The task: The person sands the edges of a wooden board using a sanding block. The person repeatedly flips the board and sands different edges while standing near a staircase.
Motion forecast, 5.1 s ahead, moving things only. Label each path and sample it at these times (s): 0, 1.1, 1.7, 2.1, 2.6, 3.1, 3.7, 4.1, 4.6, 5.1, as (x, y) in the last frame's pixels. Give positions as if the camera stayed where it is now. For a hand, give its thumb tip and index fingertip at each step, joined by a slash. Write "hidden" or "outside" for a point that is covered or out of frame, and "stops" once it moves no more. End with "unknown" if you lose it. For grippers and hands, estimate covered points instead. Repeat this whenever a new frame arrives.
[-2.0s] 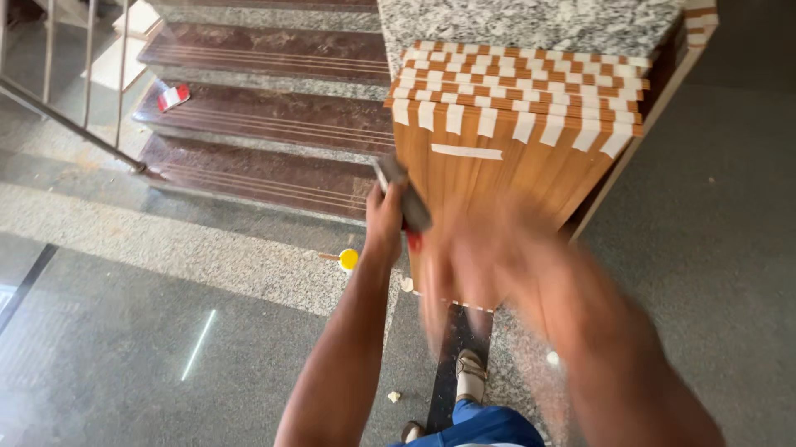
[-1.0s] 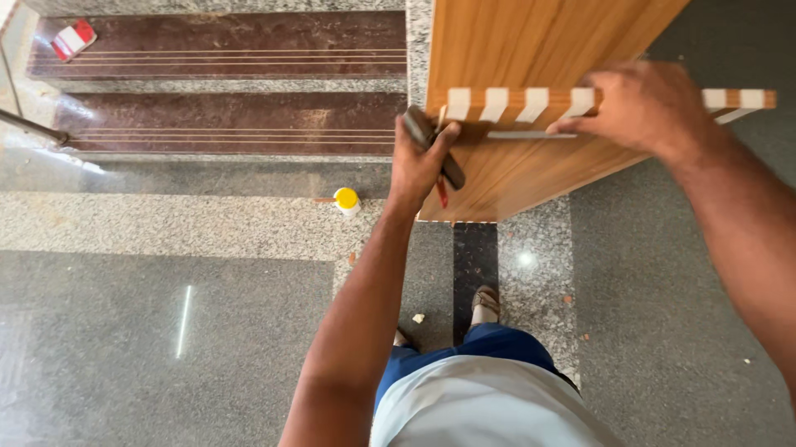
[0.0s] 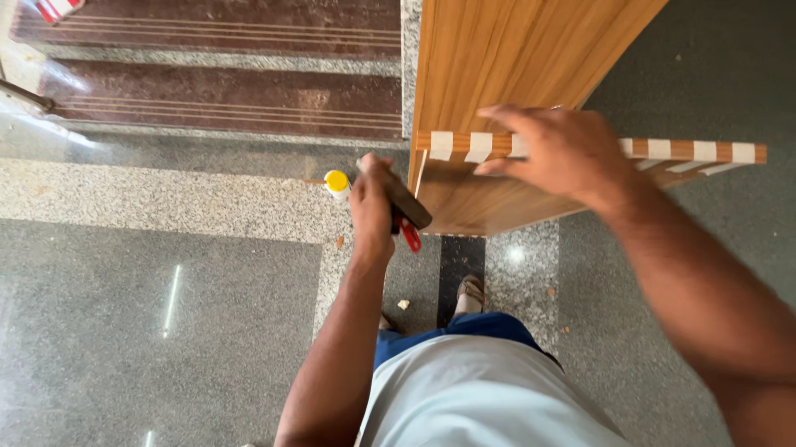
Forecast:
wood-grain board with white back and taped edges: (529, 192) (555, 189) (550, 184) (557, 188) (553, 192) (551, 183) (553, 187) (559, 182) (558, 181) (567, 164)
dark sanding block with red cutter: (399, 197) (428, 155) (437, 154) (427, 145) (424, 151) (427, 150) (428, 148) (431, 160) (429, 170) (429, 174)
left hand: (380, 166)/(383, 165) (420, 135)/(422, 123) (430, 121)/(434, 119) (421, 129)/(429, 142) (414, 142)/(424, 154) (414, 130)/(421, 145) (417, 123)/(424, 118) (434, 139)/(434, 138) (427, 142)/(430, 141) (432, 137)/(435, 139)
right hand: (480, 178)/(482, 109) (445, 166)/(463, 125) (453, 171)/(476, 136) (437, 160)/(465, 135) (439, 159)/(463, 139) (437, 162)/(454, 125) (438, 173)/(468, 141) (446, 172)/(459, 133) (433, 158)/(452, 129) (440, 155)/(454, 114)

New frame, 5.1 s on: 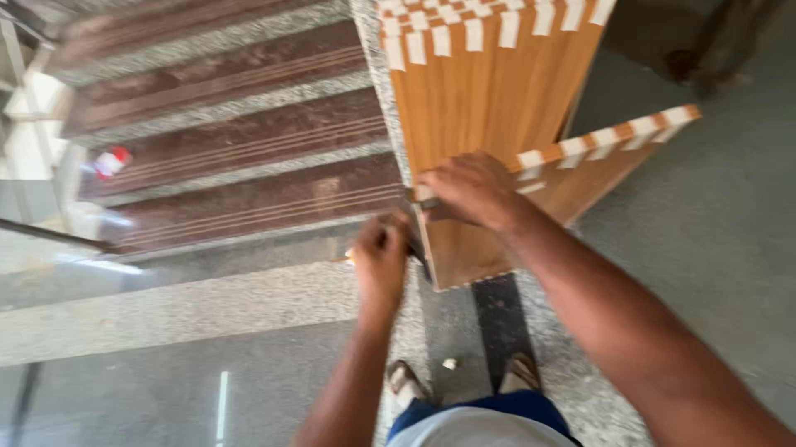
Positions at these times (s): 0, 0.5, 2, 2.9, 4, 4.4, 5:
dark sanding block with red cutter: (415, 242) (419, 248) (419, 235) (417, 228) (410, 216) (428, 241) (410, 224)
left hand: (408, 211)/(413, 211) (403, 216)/(407, 219) (403, 204)/(407, 216) (406, 208)/(411, 210) (392, 206)/(397, 205) (411, 214)/(412, 213) (399, 211)/(403, 209)
right hand: (421, 223)/(424, 186) (424, 234)/(441, 199) (425, 235)/(448, 201) (432, 231)/(438, 207) (426, 237)/(449, 211) (427, 224)/(443, 206) (422, 214)/(430, 196)

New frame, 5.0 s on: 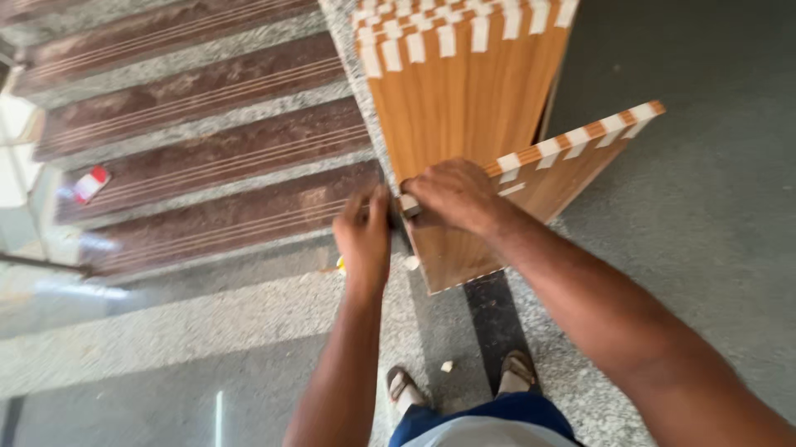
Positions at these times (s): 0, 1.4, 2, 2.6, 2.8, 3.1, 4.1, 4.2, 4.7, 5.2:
wood-grain board with white back and taped edges: (516, 205) (522, 198) (511, 204) (518, 204) (525, 193) (520, 193) (514, 202) (511, 202) (504, 193) (490, 193)
dark sanding block with red cutter: (396, 217) (404, 222) (394, 214) (398, 220) (408, 239) (403, 231) (379, 214) (381, 245) (409, 284) (413, 281)
left hand: (384, 205)/(388, 203) (384, 184)/(384, 179) (375, 194)/(380, 192) (380, 194)/(383, 187) (386, 211)/(392, 210) (385, 204)/(389, 209) (364, 194)/(372, 191) (366, 222)/(375, 221) (397, 268)/(404, 265) (404, 266)/(410, 262)
right hand: (408, 207)/(415, 187) (415, 227)/(423, 195) (405, 228)/(422, 198) (410, 224)/(427, 197) (402, 214)/(425, 190) (404, 223)/(429, 194) (413, 225)/(424, 197) (407, 220)/(427, 193) (418, 156)/(428, 167) (407, 172)/(413, 173)

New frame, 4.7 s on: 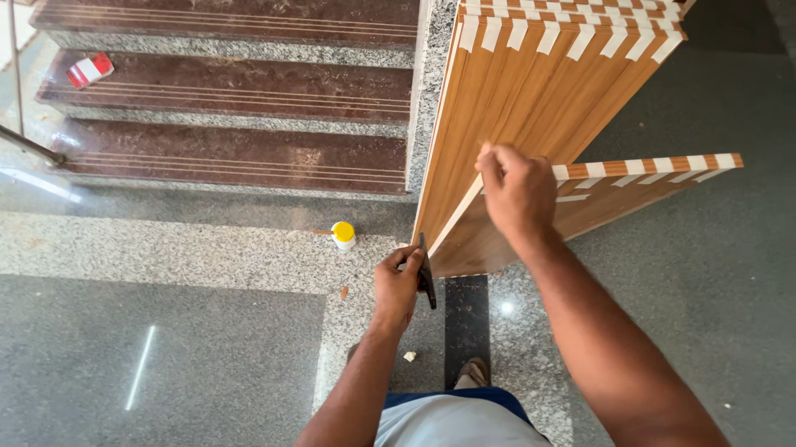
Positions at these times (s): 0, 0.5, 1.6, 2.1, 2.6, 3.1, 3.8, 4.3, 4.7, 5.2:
wood-grain board with white back and taped edges: (553, 211) (546, 205) (552, 200) (570, 203) (621, 215) (679, 251) (637, 267) (688, 277) (708, 264) (706, 264)
dark sanding block with red cutter: (425, 272) (430, 270) (430, 278) (429, 281) (429, 288) (429, 299) (466, 309) (520, 282) (623, 211) (613, 212)
left hand: (419, 253)/(425, 253) (426, 254)/(431, 252) (426, 260)/(430, 259) (427, 263)/(432, 263) (424, 272)/(428, 269) (426, 281)/(429, 279) (465, 291)/(464, 290) (519, 264)/(520, 259) (622, 194)/(622, 181) (621, 193)/(612, 187)
right hand: (485, 153)/(487, 167) (473, 163)/(476, 166) (475, 154)/(484, 163) (479, 155)/(487, 151) (706, 156)/outside outside (789, 320)/(779, 293) (705, 280)/(716, 247) (618, 221)/(645, 188) (616, 220)/(630, 191)

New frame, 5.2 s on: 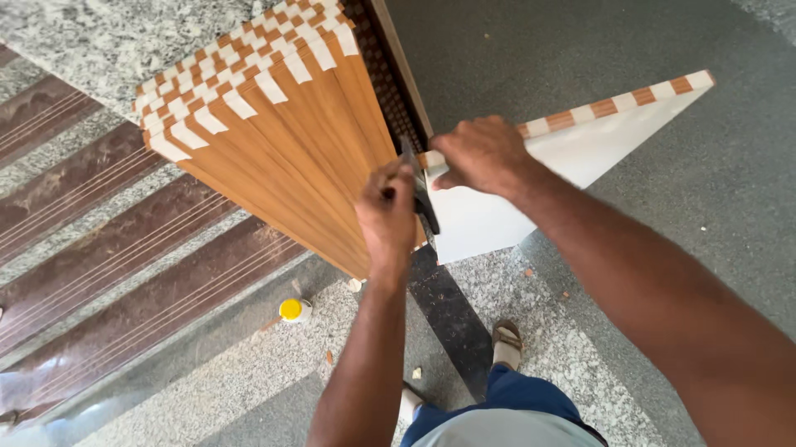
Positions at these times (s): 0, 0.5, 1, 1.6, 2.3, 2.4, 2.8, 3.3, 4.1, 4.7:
wood-grain board with white back and taped edges: (532, 174) (542, 161) (537, 160) (535, 174) (536, 163) (533, 168) (538, 167) (534, 169) (532, 173) (530, 165)
dark sanding block with red cutter: (420, 189) (430, 195) (419, 183) (419, 178) (432, 201) (417, 173) (429, 200) (423, 179) (420, 184) (434, 207)
left hand: (411, 172)/(409, 166) (417, 170)/(417, 166) (410, 166)/(413, 165) (404, 170)/(409, 163) (413, 174)/(415, 169) (403, 161)/(409, 162) (410, 175)/(413, 167) (404, 152)/(406, 149) (404, 156)/(404, 153) (414, 183)/(417, 179)
right hand: (439, 185)/(439, 149) (444, 187)/(444, 146) (439, 183)/(438, 143) (443, 188)/(444, 152) (439, 183)/(435, 145) (440, 188)/(443, 153) (439, 186)/(444, 150) (443, 191)/(438, 152) (439, 199)/(447, 166) (439, 189)/(439, 149)

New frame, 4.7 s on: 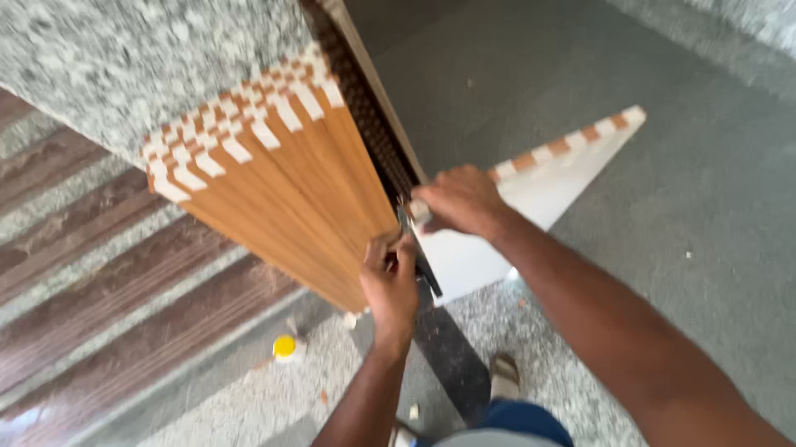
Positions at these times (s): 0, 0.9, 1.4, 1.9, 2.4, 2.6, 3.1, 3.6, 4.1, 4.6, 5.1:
dark sanding block with red cutter: (419, 252) (404, 220) (412, 241) (428, 250) (424, 257) (406, 229) (398, 213) (407, 225) (429, 262) (430, 258) (423, 252)
left hand: (400, 231)/(402, 226) (392, 222)/(396, 217) (404, 231)/(407, 229) (409, 228)/(410, 224) (407, 229)/(407, 230) (395, 211)/(395, 208) (387, 212)/(391, 210) (393, 220)/(394, 219) (415, 235)/(415, 232) (409, 235)/(410, 228) (403, 231)/(403, 227)
right hand: (425, 233)/(423, 197) (429, 238)/(435, 209) (430, 242)/(434, 212) (433, 232)/(436, 206) (430, 238)/(432, 210) (429, 249)/(434, 218) (422, 243)/(427, 215) (428, 241)/(427, 211) (432, 235)/(435, 209) (430, 239)/(428, 206) (432, 241)/(434, 212)

